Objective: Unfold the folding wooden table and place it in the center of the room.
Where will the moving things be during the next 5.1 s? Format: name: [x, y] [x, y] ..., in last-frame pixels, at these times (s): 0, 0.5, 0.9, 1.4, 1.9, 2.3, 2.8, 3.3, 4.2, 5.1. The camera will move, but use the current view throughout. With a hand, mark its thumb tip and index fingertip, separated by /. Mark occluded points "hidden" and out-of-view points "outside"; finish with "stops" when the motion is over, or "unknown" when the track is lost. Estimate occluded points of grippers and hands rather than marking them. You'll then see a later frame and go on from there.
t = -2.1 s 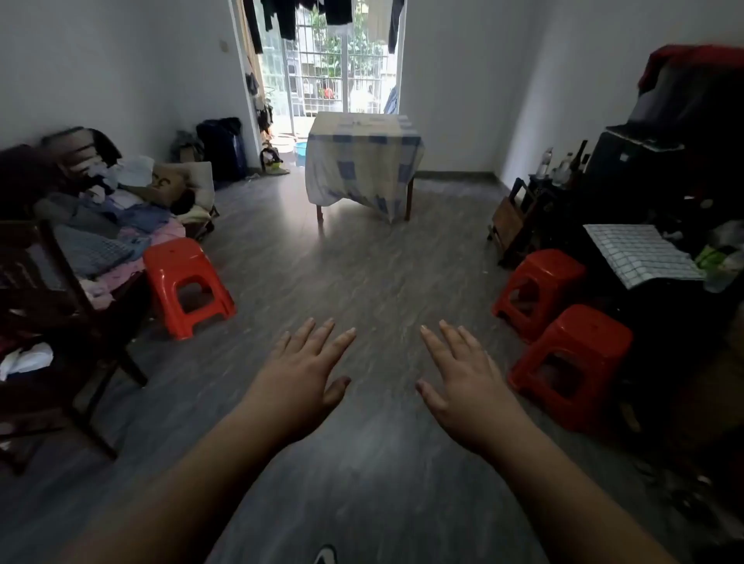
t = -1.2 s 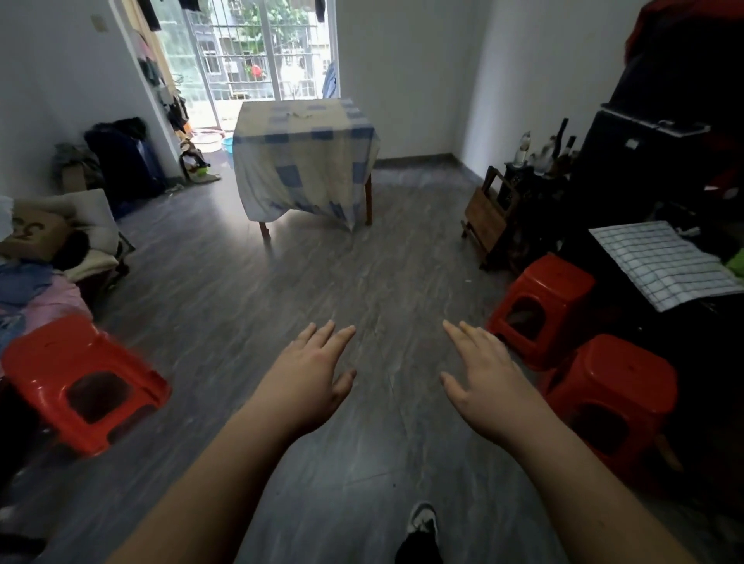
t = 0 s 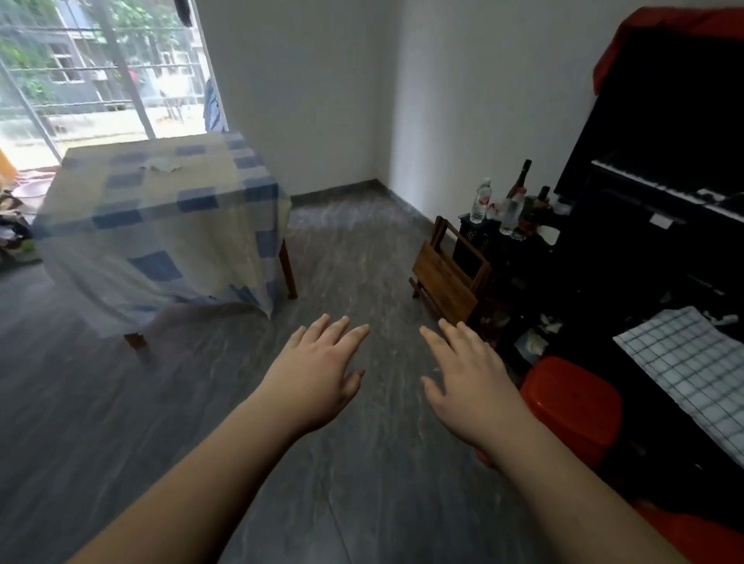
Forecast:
folding wooden table: [449, 279] [449, 279] [449, 279] [449, 279] [449, 279] [449, 279] [441, 284] [435, 278] [343, 344] [212, 438]
left hand: [364, 364]/[365, 316] [424, 239]/[426, 217] [421, 201]/[424, 186] [418, 177]/[425, 169] [440, 216]/[449, 211] [445, 233]/[458, 226] [442, 238]/[445, 240] [430, 227]/[434, 229] [363, 279]/[365, 285] [221, 418]/[214, 425]
right hand: [420, 370]/[426, 317] [456, 252]/[463, 226] [446, 213]/[451, 195] [444, 191]/[454, 181] [457, 231]/[466, 226] [464, 250]/[475, 247] [453, 253]/[456, 254] [442, 243]/[447, 244] [324, 300]/[328, 297] [189, 384]/[190, 392]

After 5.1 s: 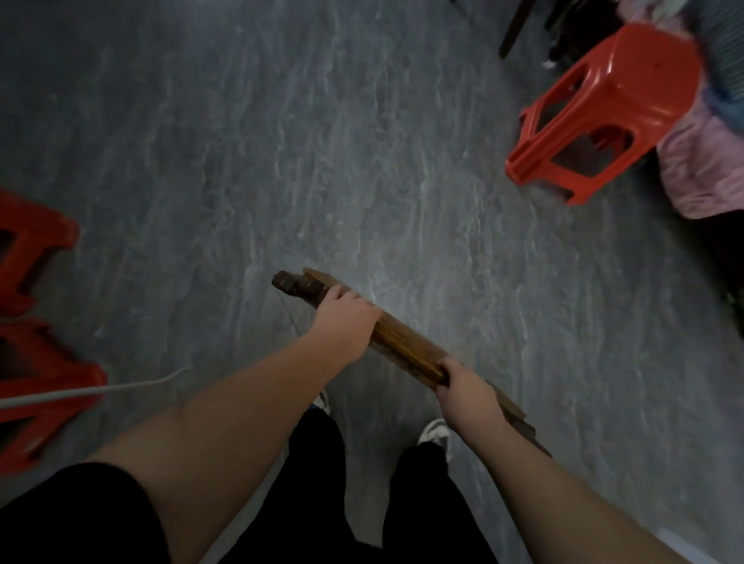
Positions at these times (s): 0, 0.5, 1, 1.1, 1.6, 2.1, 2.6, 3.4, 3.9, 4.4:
folding wooden table: [407, 349] [427, 324] [436, 330] [434, 330] [423, 330] [374, 285] [347, 274] [338, 267] stops
left hand: [365, 328]/[376, 322] [429, 289]/[439, 283] [442, 303]/[436, 267] [450, 302]/[428, 284] [427, 307]/[439, 309] [373, 254]/[383, 260] [340, 256]/[347, 249] [400, 352]/[373, 322] [398, 373]/[380, 341] [389, 370]/[369, 343]
right hand: [439, 384]/[433, 372] [460, 350]/[459, 337] [467, 347]/[464, 340] [471, 348]/[464, 347] [451, 348]/[444, 353] [394, 294]/[386, 302] [361, 282]/[353, 290] [407, 359]/[388, 328] [406, 378]/[392, 338] [394, 373]/[387, 338]

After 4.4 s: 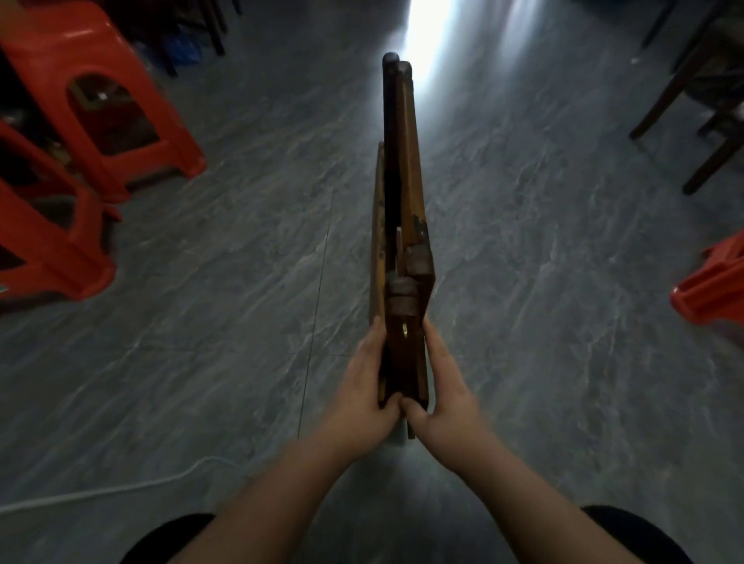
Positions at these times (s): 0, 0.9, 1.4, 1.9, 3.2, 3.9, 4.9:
folding wooden table: [401, 250] [403, 273] [417, 265] [422, 237] [421, 109] [422, 80] [396, 69]
left hand: [399, 395]/[391, 325] [389, 370]/[365, 325] [343, 377]/[344, 314] [282, 320]/[295, 243] [157, 127]/[231, 55] [172, 105]/[241, 29] [275, 90]/[314, 59]
right hand: [405, 399]/[425, 318] [430, 379]/[447, 326] [505, 390]/[508, 314] [575, 339]/[569, 268] [677, 138]/[623, 68] [667, 116]/[610, 49] [553, 115]/[507, 58]

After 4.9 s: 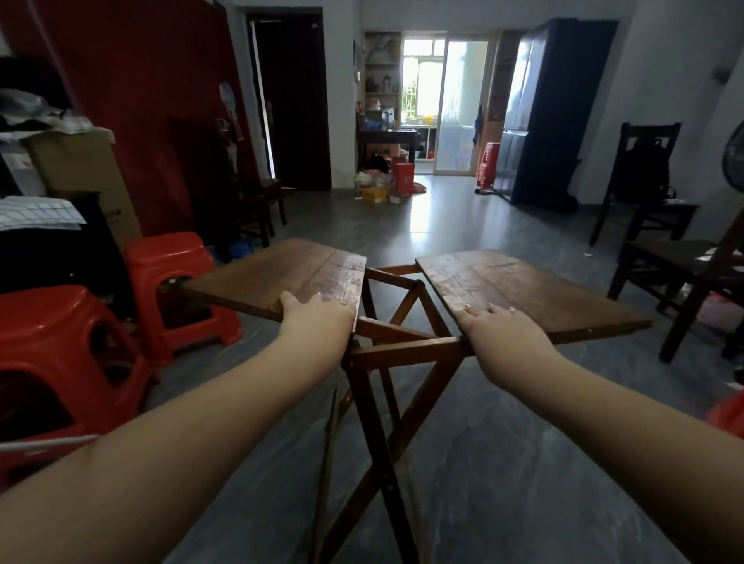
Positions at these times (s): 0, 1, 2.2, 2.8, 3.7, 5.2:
folding wooden table: [395, 316] [340, 347] [341, 373] [346, 398] [357, 451] [359, 446]
left hand: [328, 329]/[350, 309] [291, 417]/[310, 353] [325, 441]/[334, 384] [335, 491]/[343, 415] outside/[362, 527] outside/[363, 535]
right hand: [487, 341]/[458, 309] [376, 416]/[360, 358] [363, 423]/[347, 379] [365, 463]/[351, 409] outside/[379, 534] outside/[397, 558]

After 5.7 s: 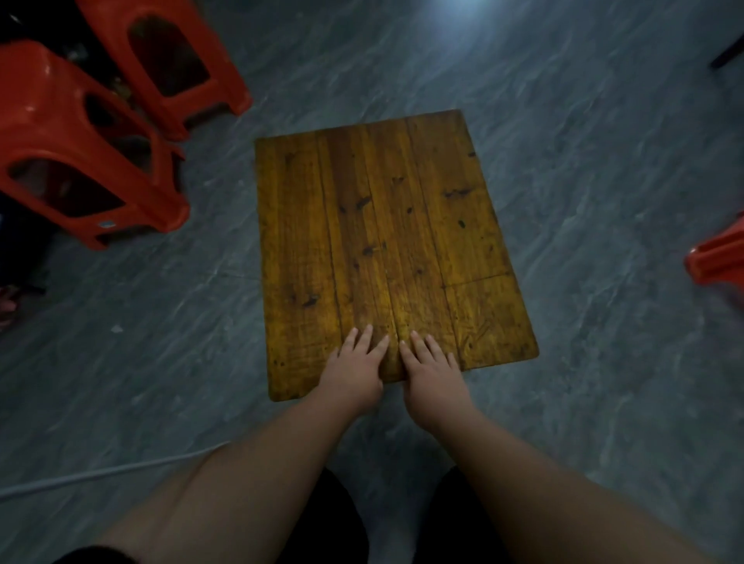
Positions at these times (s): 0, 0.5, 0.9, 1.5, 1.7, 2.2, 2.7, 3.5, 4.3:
left hand: [377, 373]/[385, 328] [373, 369]/[386, 324] [358, 362]/[368, 322] [284, 320]/[304, 279] [233, 285]/[261, 249] [221, 212]/[258, 187] [259, 210]/[300, 196] [264, 200]/[301, 203] [325, 169]/[360, 170]
right hand: [407, 373]/[402, 333] [403, 375]/[403, 329] [392, 382]/[403, 332] [332, 347]/[353, 307] [282, 319]/[311, 284] [237, 264]/[279, 238] [266, 269]/[308, 255] [268, 274]/[309, 260] [321, 229]/[358, 220]

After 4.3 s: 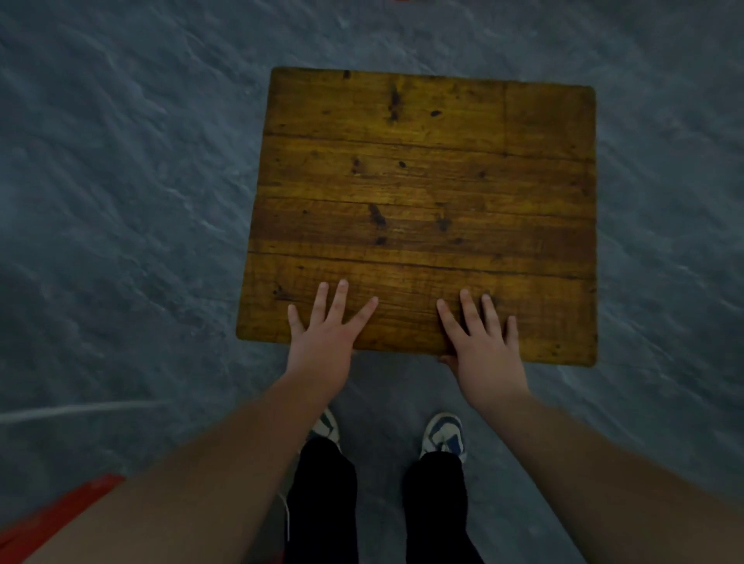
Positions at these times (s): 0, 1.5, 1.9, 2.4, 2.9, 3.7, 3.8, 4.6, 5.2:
left hand: [349, 341]/[373, 290] [347, 291]/[369, 239] [360, 291]/[376, 245] [351, 291]/[373, 246] [302, 292]/[303, 229] unknown
right hand: [443, 347]/[444, 296] [448, 303]/[442, 252] [459, 307]/[448, 255] [450, 299]/[450, 254] [484, 297]/[490, 232] unknown

